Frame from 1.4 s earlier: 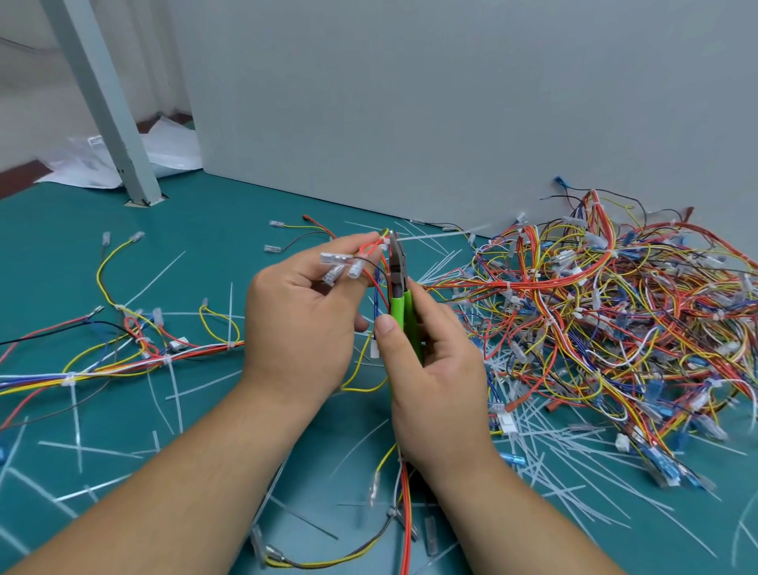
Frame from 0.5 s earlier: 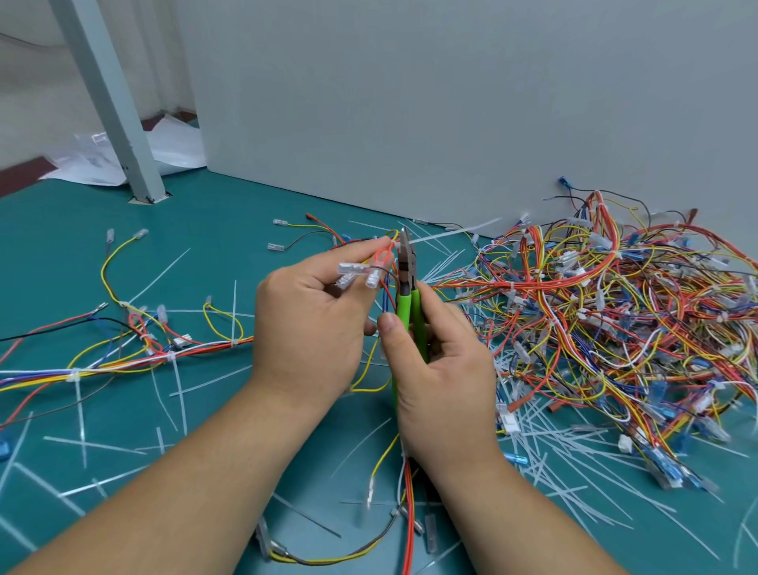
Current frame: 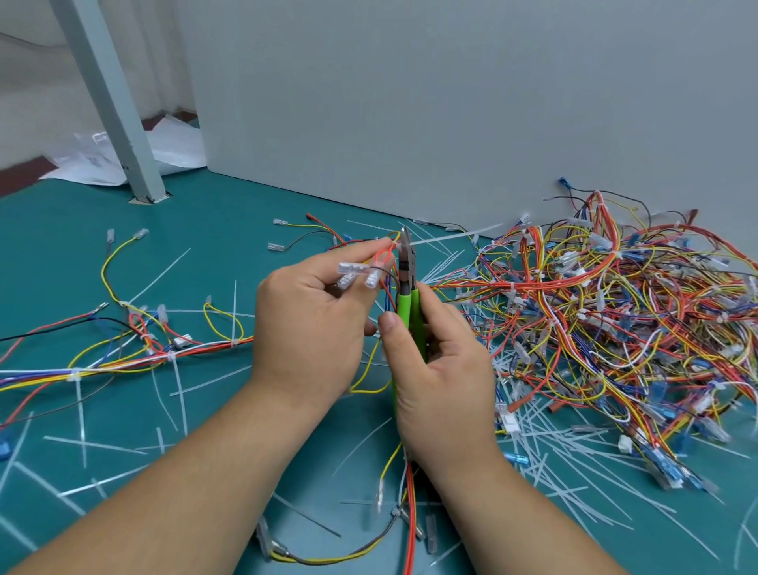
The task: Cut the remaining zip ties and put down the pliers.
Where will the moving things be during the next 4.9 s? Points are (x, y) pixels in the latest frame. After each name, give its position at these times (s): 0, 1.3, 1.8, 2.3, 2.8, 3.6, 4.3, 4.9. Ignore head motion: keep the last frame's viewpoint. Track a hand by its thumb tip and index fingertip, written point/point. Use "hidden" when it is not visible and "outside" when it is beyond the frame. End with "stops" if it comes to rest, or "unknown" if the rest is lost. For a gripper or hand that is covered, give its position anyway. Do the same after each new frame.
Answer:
green-handled cutting pliers: (407, 294) (472, 278) (451, 297) (527, 318) (509, 320) (499, 316) (387, 319) (400, 312)
multicolored wire harness: (386, 290) (425, 349) (400, 345) (429, 350) (421, 350) (359, 318) (349, 325) (369, 320)
left hand: (379, 259)/(389, 241) (419, 299)/(420, 303) (386, 268)/(403, 260) (375, 283)/(381, 297) (427, 319)/(436, 335) (378, 269)/(383, 279) (361, 271)/(358, 289) (373, 282)/(383, 283)
right hand: (385, 316)/(385, 292) (455, 292)/(455, 262) (424, 301)/(435, 289) (482, 317)/(503, 290) (476, 302)/(487, 287) (454, 302)/(477, 280) (361, 368)/(389, 313) (370, 355)/(401, 303)

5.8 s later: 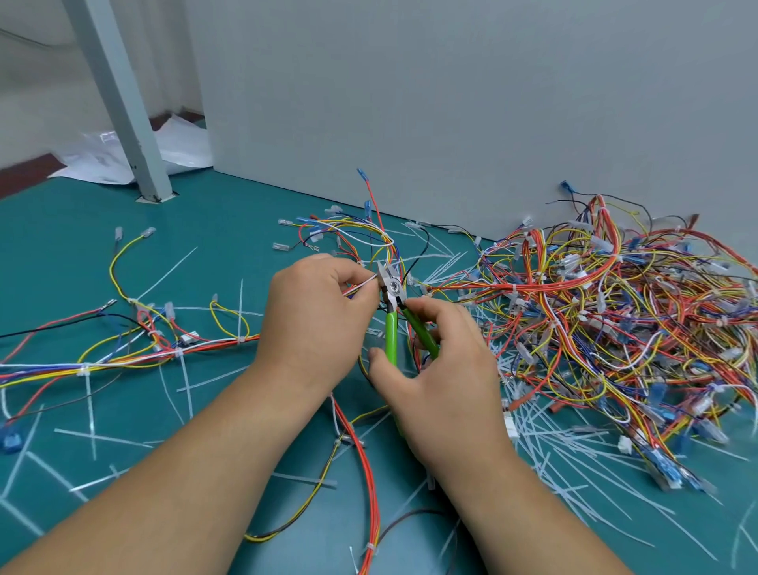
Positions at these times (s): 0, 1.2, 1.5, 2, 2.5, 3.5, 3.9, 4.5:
green-handled cutting pliers: (398, 314) (437, 312) (520, 264) (738, 89) (684, 28) (293, 366) (317, 364) (343, 385)
multicolored wire harness: (370, 320) (391, 318) (411, 304) (470, 236) (407, 121) (398, 54) outside outside
left hand: (373, 276)/(378, 285) (407, 297)/(415, 311) (441, 307)/(447, 274) (424, 324)/(445, 332) (403, 125)/(418, 169) outside outside outside
right hand: (374, 354)/(400, 307) (424, 319)/(400, 279) (500, 272)/(460, 238) (725, 107)/(635, 88) (651, 32)/(591, 11) (280, 383)/(290, 323) (292, 350)/(303, 332) (510, 88)/(521, 100)

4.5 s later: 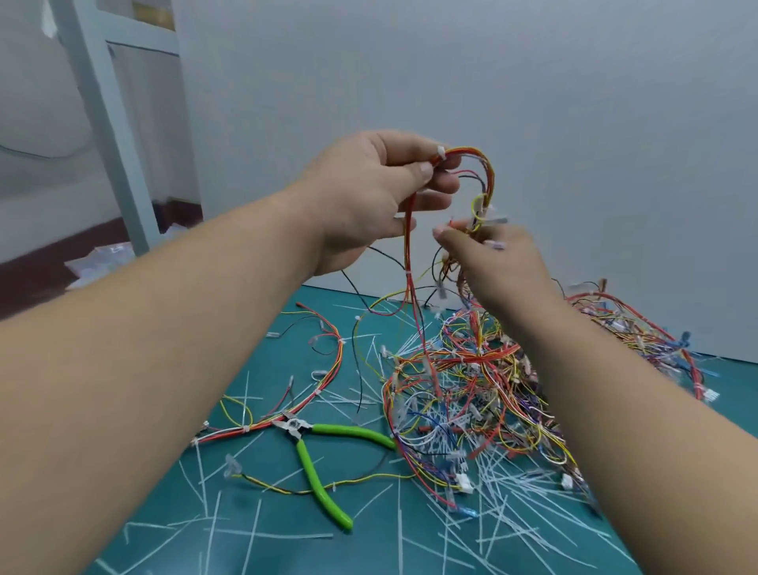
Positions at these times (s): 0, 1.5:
multicolored wire harness: (456, 190) (474, 244)
left hand: (427, 167)/(453, 166) (403, 283)/(417, 289)
right hand: (431, 232)/(441, 235) (480, 218)/(484, 230)

